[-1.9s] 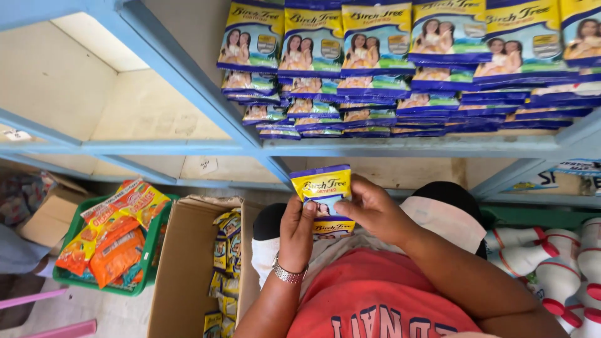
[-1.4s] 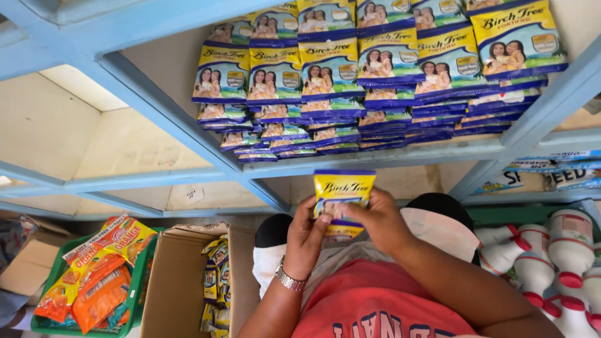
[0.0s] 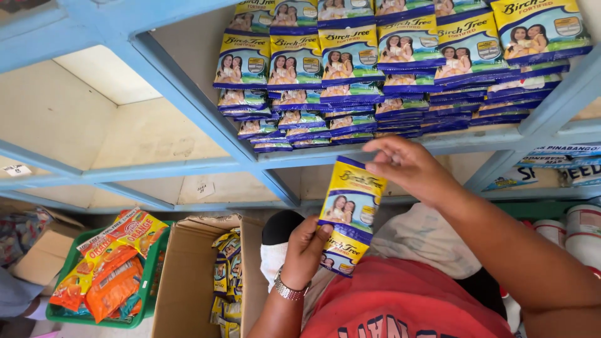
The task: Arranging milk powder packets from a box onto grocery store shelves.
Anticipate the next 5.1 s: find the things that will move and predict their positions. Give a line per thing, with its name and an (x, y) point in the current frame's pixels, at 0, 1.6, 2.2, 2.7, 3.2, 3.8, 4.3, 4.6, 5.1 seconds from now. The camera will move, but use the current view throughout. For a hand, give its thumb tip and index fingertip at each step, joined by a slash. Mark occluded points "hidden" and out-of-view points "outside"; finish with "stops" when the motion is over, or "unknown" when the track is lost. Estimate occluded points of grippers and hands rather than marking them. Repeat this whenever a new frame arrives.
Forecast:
yellow Birch Tree twin milk packet: (349, 218) outside outside outside stops
left hand: (330, 227)/(338, 225) (457, 46)/(453, 22) (440, 44)/(445, 16) (408, 115)/(431, 87) (204, 252)/(208, 245) (243, 295)/(242, 289) (230, 293)/(233, 292) (223, 294)/(226, 294) (222, 304)/(222, 304)
right hand: (370, 173)/(366, 164) outside outside unknown

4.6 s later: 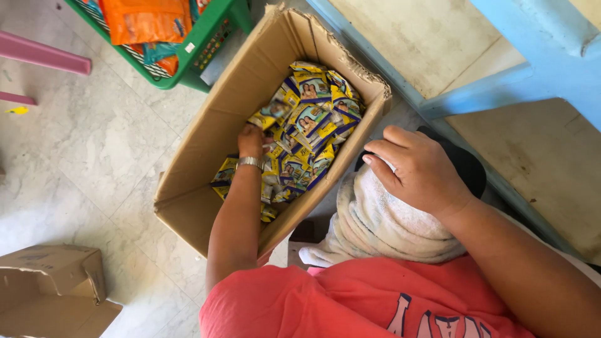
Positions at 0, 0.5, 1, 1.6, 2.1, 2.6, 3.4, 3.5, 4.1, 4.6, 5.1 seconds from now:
yellow Birch Tree twin milk packet: hidden hidden hidden (271, 84) (391, 173) (538, 242) (564, 280) (585, 292) outside hidden hidden
left hand: (257, 127)/(260, 128) (254, 139)/(253, 138) (292, 138)/(299, 126) (256, 90)/(257, 85) (334, 131)/(347, 122) (499, 219)/(512, 193) (517, 233)/(535, 217) (542, 251)/(564, 231) outside unknown
right hand: (367, 162)/(370, 153) (368, 167)/(370, 156) (366, 165)/(367, 151) (353, 159)/(356, 149) (404, 182)/(403, 135) (593, 278)/outside outside outside outside outside outside

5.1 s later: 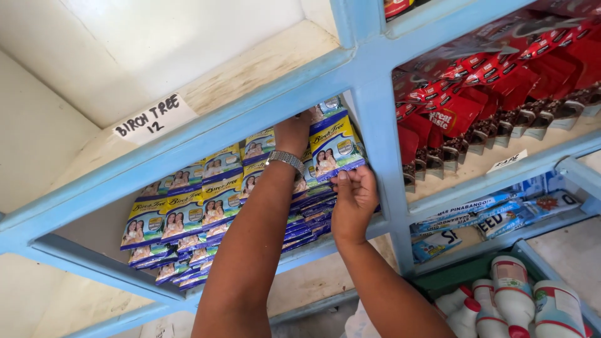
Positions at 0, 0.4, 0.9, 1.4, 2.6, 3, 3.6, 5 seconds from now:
left hand: (312, 108)/(308, 107) (315, 110)/(305, 112) (316, 115)/(313, 105) (322, 136)/(320, 124) outside outside outside outside
right hand: (342, 173)/(348, 167) (345, 170)/(356, 158) (327, 182)/(318, 163) (331, 183)/(317, 164) unknown

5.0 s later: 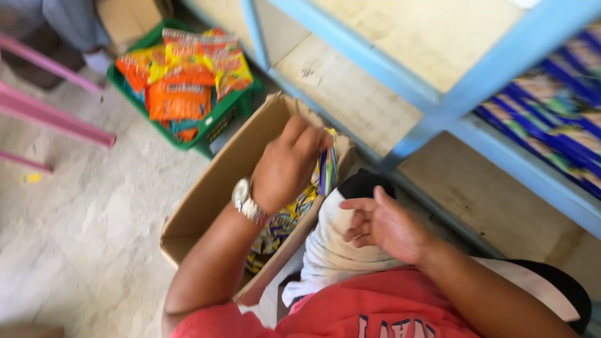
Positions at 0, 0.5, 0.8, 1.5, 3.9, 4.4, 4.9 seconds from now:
yellow Birch Tree twin milk packet: (327, 164) (453, 188) (481, 179) outside hidden hidden hidden
yellow Birch Tree twin milk packet: hidden hidden hidden hidden hidden (320, 175) (286, 166)
left hand: (321, 148)/(325, 141) (347, 204)/(353, 184) (407, 199)/(412, 182) outside (315, 177)/(324, 161) (306, 186)/(312, 178) (258, 166)/(261, 163)
right hand: (380, 188)/(345, 207) (473, 196)/(471, 168) (531, 187)/(526, 162) outside unknown

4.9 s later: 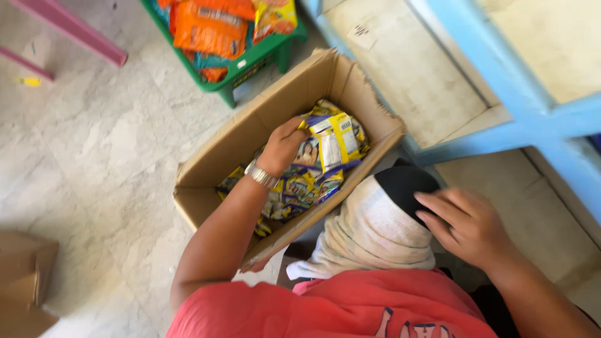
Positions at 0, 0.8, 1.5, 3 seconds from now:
yellow Birch Tree twin milk packet: (333, 141) (489, 180) outside outside
left hand: (303, 133)/(307, 130) (413, 211)/(428, 192) (572, 191)/(595, 152) outside
right hand: (422, 216)/(421, 197) (560, 172)/(557, 151) outside outside

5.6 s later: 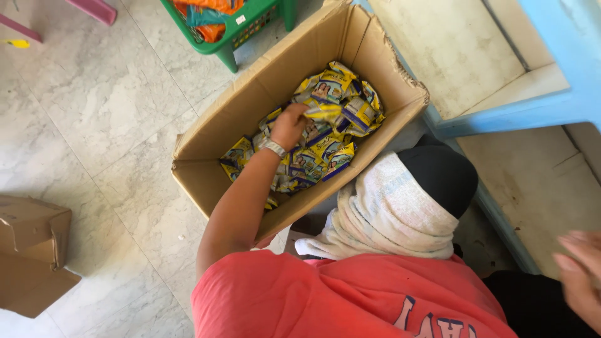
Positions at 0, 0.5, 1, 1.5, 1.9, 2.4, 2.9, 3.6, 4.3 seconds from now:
yellow Birch Tree twin milk packet: (324, 113) (371, 127) (548, 166) outside outside outside outside outside outside
left hand: (304, 120)/(310, 112) (355, 122)/(373, 110) (466, 190)/(485, 163) (534, 202)/(540, 196) outside outside outside outside outside
right hand: (561, 254)/(567, 250) (396, 171)/(414, 126) outside outside outside outside unknown

